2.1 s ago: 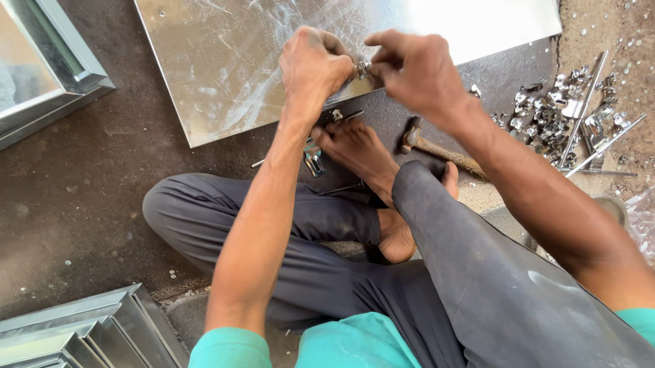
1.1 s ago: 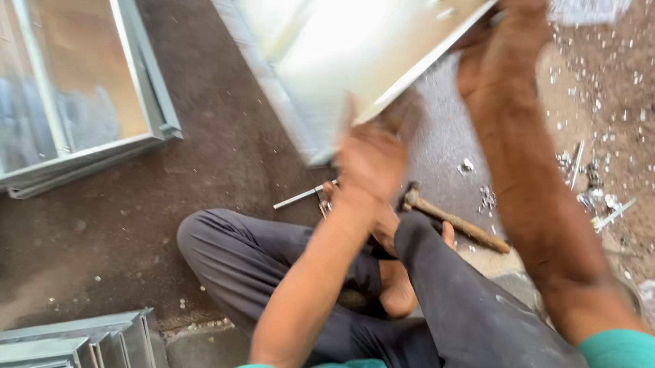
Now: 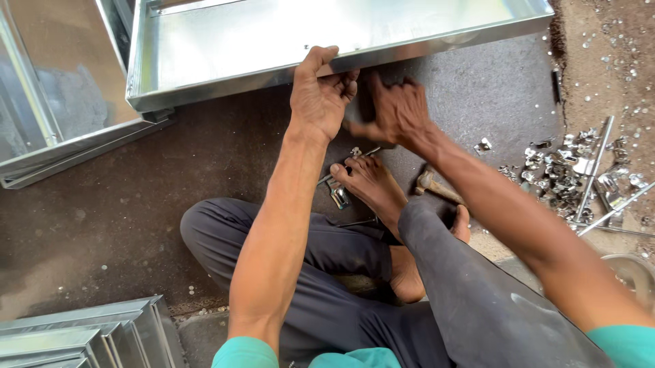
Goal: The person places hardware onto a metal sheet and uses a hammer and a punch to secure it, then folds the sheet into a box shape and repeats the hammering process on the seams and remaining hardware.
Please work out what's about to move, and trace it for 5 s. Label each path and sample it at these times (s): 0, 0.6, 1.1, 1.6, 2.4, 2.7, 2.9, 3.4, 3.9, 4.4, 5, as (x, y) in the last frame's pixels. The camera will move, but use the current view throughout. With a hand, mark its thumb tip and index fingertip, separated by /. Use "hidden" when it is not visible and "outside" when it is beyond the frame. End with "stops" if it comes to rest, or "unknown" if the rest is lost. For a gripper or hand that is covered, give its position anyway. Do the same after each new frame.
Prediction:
galvanized metal door panel with folded edges: (327, 31) (322, 65) (314, 81) (320, 83) (322, 94) (320, 89) (322, 89) (326, 60) (338, 41) (355, 60) (360, 62)
small wooden-handled hammer: (440, 189) (440, 189) (440, 189) (450, 197) (383, 130) (443, 121) (504, 172) (453, 44) (466, 28) (438, 89) (566, 170)
rectangular steel anvil block: (368, 94) hidden hidden hidden hidden hidden hidden (379, 108) stops
left hand: (330, 49)/(337, 53) (342, 123)/(342, 124) (346, 128)/(351, 124) (354, 128)/(341, 111) (354, 128)/(344, 113) (356, 129)/(354, 119) (356, 133)/(342, 117) (330, 104)/(336, 109) (371, 100)/(363, 98) (358, 110)/(336, 94) (358, 112)/(340, 98)
right hand: (354, 128)/(376, 73) (423, 107)/(431, 106) (424, 114)/(432, 114) (477, 224)/(483, 222) (428, 165)/(431, 175) (346, 183)/(341, 174) (347, 185)/(340, 175) (421, 90)/(446, 83) (435, 79)/(453, 80) (436, 160)/(435, 162) (345, 179)/(339, 166)

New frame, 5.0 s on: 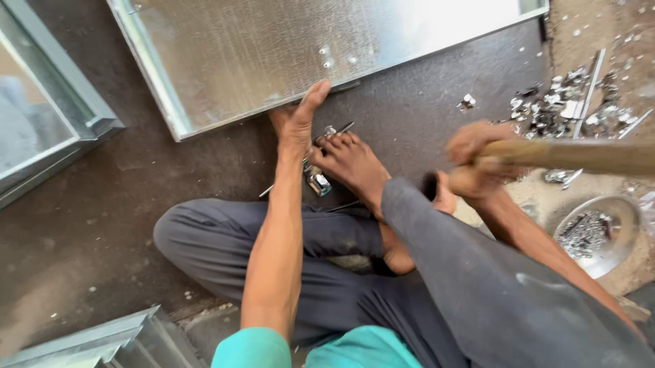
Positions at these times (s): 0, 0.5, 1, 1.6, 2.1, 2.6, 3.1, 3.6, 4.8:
galvanized metal door panel with folded edges: (312, 41) (326, 26) (321, 20) (321, 20) (321, 20) (321, 20) (321, 20) (321, 20) (311, 9)
small wooden-handled hammer: (573, 155) (422, 114) (425, 146) stops
small steel bolt guide bracket: (467, 102) (467, 102) (471, 119) (437, 115) (425, 130) (432, 124) (434, 126) (424, 147) (397, 83)
left hand: (325, 89)/(302, 71) (331, 89)/(307, 74) (465, 108)/(477, 101) (436, 124)/(435, 116) (425, 139)/(423, 131) (430, 134)/(431, 130) (427, 132)/(433, 123) (423, 149)/(426, 138) (319, 70)/(322, 50)
right hand: (324, 163)/(314, 152) (389, 165)/(394, 157) (497, 142)/(503, 136) (508, 130)/(507, 130) (488, 139)/(488, 134) (447, 138)/(451, 130) (451, 134)/(452, 125) (434, 147)/(429, 135) (418, 96)/(413, 78)

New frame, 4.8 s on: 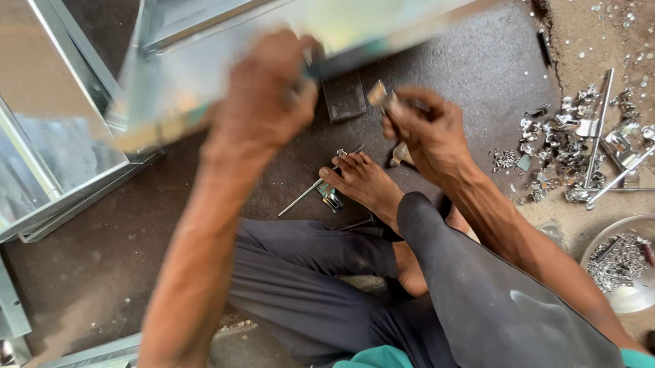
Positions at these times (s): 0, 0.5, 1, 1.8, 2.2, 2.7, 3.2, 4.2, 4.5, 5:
galvanized metal door panel with folded edges: (266, 36) outside outside (295, 58) (310, 76) (315, 77) (328, 72) (320, 64) (331, 59) (332, 41)
small wooden-handled hammer: (402, 154) (402, 154) (402, 154) (402, 154) (402, 154) (412, 153) (410, 137) (390, 117) (396, 132) (469, 153)
rectangular steel anvil block: (344, 92) (344, 92) (344, 92) (344, 92) hidden hidden hidden hidden hidden (369, 111)
left hand: (304, 89)/(304, 71) outside unknown

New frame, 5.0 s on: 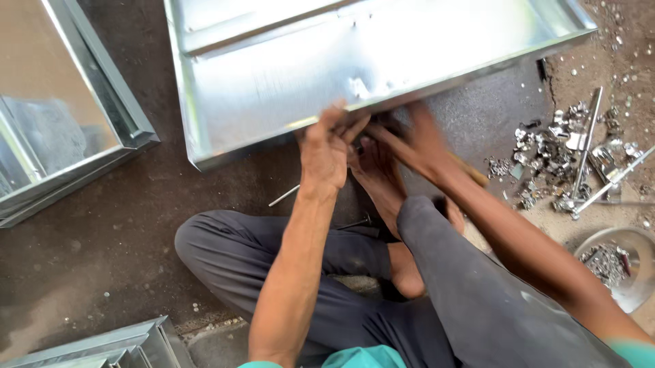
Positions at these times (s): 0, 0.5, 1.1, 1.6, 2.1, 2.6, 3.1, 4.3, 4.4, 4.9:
galvanized metal door panel with folded edges: (363, 51) (356, 48) (360, 57) (355, 59) (356, 71) (356, 58) (345, 0) (390, 2) (396, 2) (369, 57)
small wooden-handled hammer: (471, 172) (452, 156) (430, 138) (418, 133) (570, 137) (402, 141) (440, 127) (476, 162) stops
rectangular steel anvil block: (394, 121) (374, 132) (321, 139) (321, 139) (321, 139) (321, 139) (321, 139) (321, 139) (321, 139) hidden
sliding bolt rod with hasp: (290, 193) (290, 193) (290, 193) (290, 193) (290, 193) (290, 193) (290, 193) (301, 169) (306, 172) (321, 212)
left hand: (338, 107)/(345, 101) (321, 97)/(323, 101) (219, 96)/(184, 101) (261, 117)/(242, 113) (265, 119)/(239, 113) (267, 118)/(241, 117) (284, 138)/(257, 68) (333, 165)/(328, 148) (341, 160)/(337, 146) (330, 183)/(336, 166)
right hand: (383, 141)/(398, 104) (350, 137)/(352, 114) (449, 161)/(464, 138) (453, 179)/(449, 173) (350, 157)/(344, 147) (350, 160)/(346, 151) (461, 157)/(473, 146) (459, 59)/(431, 67) (453, 43)/(440, 73) (410, 152)/(403, 147)

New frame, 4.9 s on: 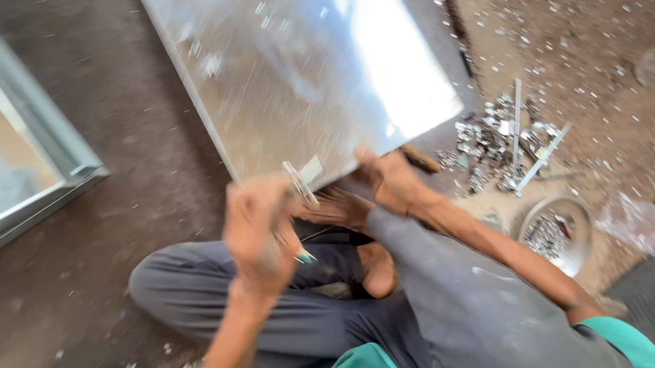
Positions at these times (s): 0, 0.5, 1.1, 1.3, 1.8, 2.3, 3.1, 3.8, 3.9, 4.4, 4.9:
galvanized metal door panel with folded edges: (307, 72) (297, 83) (297, 83) (297, 83) (297, 83) (297, 83) (297, 83) (297, 83) (297, 83) (297, 83) (292, 75)
sliding bolt rod with hasp: (281, 227) (270, 134) (250, 54) (255, 52) (255, 41) (218, 49) (221, 41) (219, 45) (218, 45) (216, 46) (220, 41)
left hand: (287, 197)/(289, 180) (299, 123)/(295, 109) (306, 44)/(304, 44) (312, 40)/(312, 42) (299, 26)/(299, 28) (258, 43)/(253, 35) (266, 33)/(261, 29) (261, 37)/(259, 32) (261, 37)/(259, 33) (259, 34)/(258, 30) (211, 60)/(178, 47)
right hand: (362, 155)/(354, 151) (442, 153)/(444, 145) (454, 147)/(452, 141) (464, 142)/(465, 138) (476, 95)/(476, 94) (292, 16)/(285, 23) (271, 27)/(269, 24) (275, 30)/(281, 13) (274, 33)/(285, 12) (272, 37)/(285, 15) (278, 36)/(268, 19)

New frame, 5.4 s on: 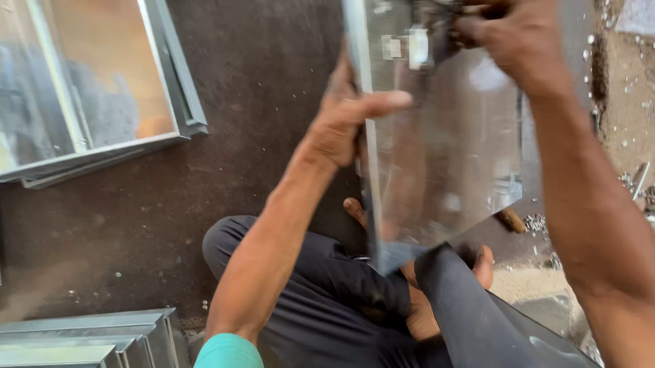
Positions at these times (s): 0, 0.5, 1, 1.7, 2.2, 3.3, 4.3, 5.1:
galvanized metal door panel with folded edges: (440, 112) (506, 51) (416, 85) (385, 62) (375, 59) (359, 110) (360, 86) (397, 86)
small wooden-handled hammer: (510, 219) (510, 219) (510, 219) hidden hidden (482, 115) (558, 196) (539, 92)
sliding bolt rod with hasp: (422, 26) (442, 104) (460, 175) (418, 127) (408, 145) (402, 191) (400, 184) (434, 182)
left hand: (396, 108)/(367, 31) (577, 157)/outside (391, 195)/(403, 189) (363, 78)/(373, 74) (362, 87)/(370, 82) (358, 126)/(362, 122) (359, 125)/(359, 122) (394, 142)/(390, 139)
right hand: (464, 24)/(467, 13) (600, 53)/(596, 44) (429, 123)/(415, 119) (387, 153)/(412, 116) (444, 136)/(458, 126) (478, 179)/(468, 186) (520, 201)/(500, 191) (493, 156)/(518, 149)

